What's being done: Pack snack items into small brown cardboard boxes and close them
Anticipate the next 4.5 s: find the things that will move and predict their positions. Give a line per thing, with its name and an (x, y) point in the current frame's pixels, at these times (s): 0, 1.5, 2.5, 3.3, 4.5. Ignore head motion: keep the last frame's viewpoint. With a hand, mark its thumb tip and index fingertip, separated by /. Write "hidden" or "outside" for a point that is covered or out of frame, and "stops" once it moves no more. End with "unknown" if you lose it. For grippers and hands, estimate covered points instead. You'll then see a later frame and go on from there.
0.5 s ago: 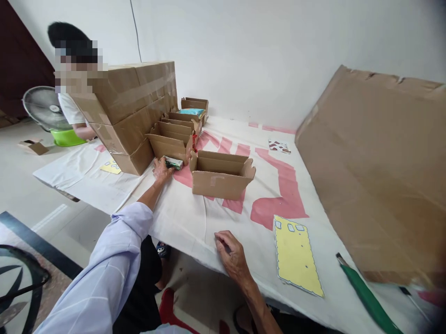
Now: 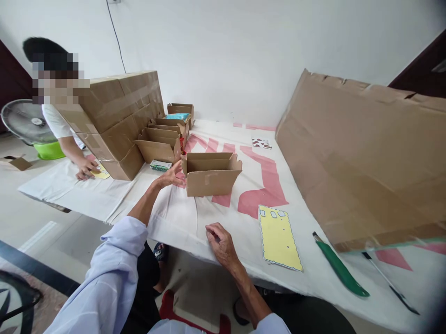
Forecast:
small brown cardboard box: (211, 174) (210, 233) (196, 219) (209, 213) (222, 213)
small blue-edged sticker: hidden hidden hidden (199, 227) (207, 238)
left hand: (187, 184)/(189, 161) (178, 265)/(175, 216) (158, 245)/(167, 211) (213, 270)/(187, 211) (213, 268)/(203, 214)
right hand: (208, 232)/(203, 230) (226, 252)/(235, 239) (229, 246)/(230, 229) (223, 229)/(218, 222) (211, 233)/(211, 239)

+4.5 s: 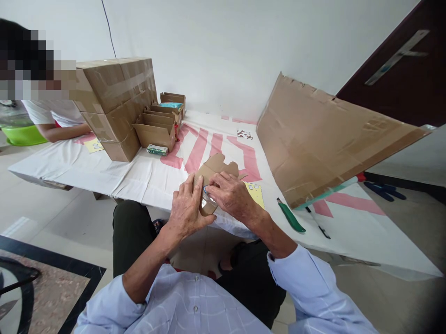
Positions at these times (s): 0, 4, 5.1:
small brown cardboard box: (215, 181) hidden (179, 189)
small blue-edged sticker: (206, 191) (246, 189) (247, 189)
right hand: (209, 187)/(209, 192) (247, 190)/(245, 191) (251, 189)/(246, 188)

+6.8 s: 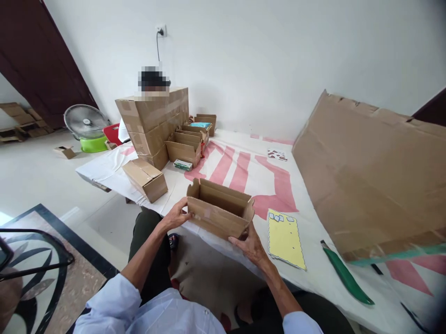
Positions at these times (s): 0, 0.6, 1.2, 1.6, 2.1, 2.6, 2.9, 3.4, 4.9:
small brown cardboard box: (220, 210) (206, 187) (191, 174) (179, 167) (177, 163) (174, 162) (174, 162) (176, 159) (188, 149)
left hand: (191, 216)/(194, 204) (205, 217)/(198, 197) (202, 194)/(182, 185) (193, 184)/(174, 178) (192, 181)/(175, 172) (187, 180)/(169, 173) (187, 181)/(171, 169) (189, 177)/(175, 166) (200, 166)/(197, 162)

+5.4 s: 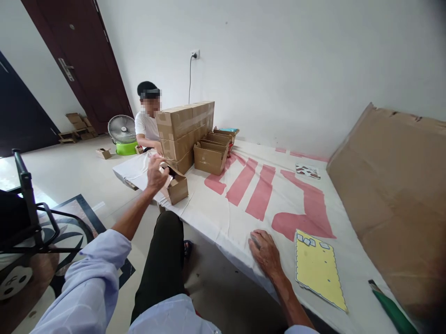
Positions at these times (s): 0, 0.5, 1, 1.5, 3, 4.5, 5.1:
small brown cardboard box: (172, 183) (184, 190) (221, 208) (221, 207) (225, 229) stops
left hand: (167, 169)/(167, 160) (170, 174)/(169, 177) (202, 207)/(201, 195) (206, 211)/(207, 193) (207, 229)/(210, 209) (208, 224)/(211, 208) (208, 223)/(211, 208)
right hand: (251, 239)/(249, 236) (252, 238)/(250, 234) (243, 235)/(247, 220) (238, 236)/(241, 221) (249, 230)/(252, 218) (254, 235)/(254, 225) (255, 221)/(258, 227)

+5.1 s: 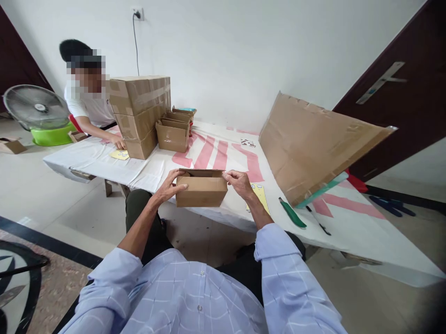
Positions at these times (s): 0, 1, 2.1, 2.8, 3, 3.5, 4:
left hand: (187, 185)/(186, 175) (186, 183)/(184, 176) (198, 181)/(195, 178) (200, 179)/(196, 178) (200, 179)/(197, 178) (191, 184)/(192, 181) (195, 190)/(196, 180)
right hand: (222, 173)/(223, 179) (210, 180)/(213, 185) (205, 179)/(202, 181) (204, 179)/(207, 182) (207, 178)/(211, 174) (208, 196)/(208, 199) (207, 204)/(209, 204)

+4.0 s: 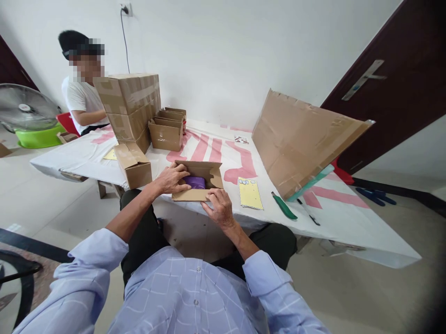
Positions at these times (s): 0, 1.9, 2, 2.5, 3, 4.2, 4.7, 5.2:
small brown cardboard box: (197, 182) (203, 182) (202, 182) (203, 183) (206, 187) (200, 162) (198, 162) (202, 171)
purple packet: (195, 182) (193, 182) (194, 181) (195, 182) (207, 171) (222, 152) (219, 153) (202, 157)
left hand: (189, 187)/(191, 177) (194, 191)/(189, 162) (194, 191)/(189, 162) (195, 192)/(191, 164) (201, 182)/(195, 156) (189, 153)/(191, 139) (191, 145)/(190, 136) (189, 154)/(193, 146)
right hand: (202, 200)/(204, 200) (192, 184)/(203, 182) (192, 185)/(204, 184) (194, 181)/(200, 182) (212, 166)/(220, 160) (233, 147)/(233, 150) (231, 148)/(232, 151) (222, 155)/(218, 156)

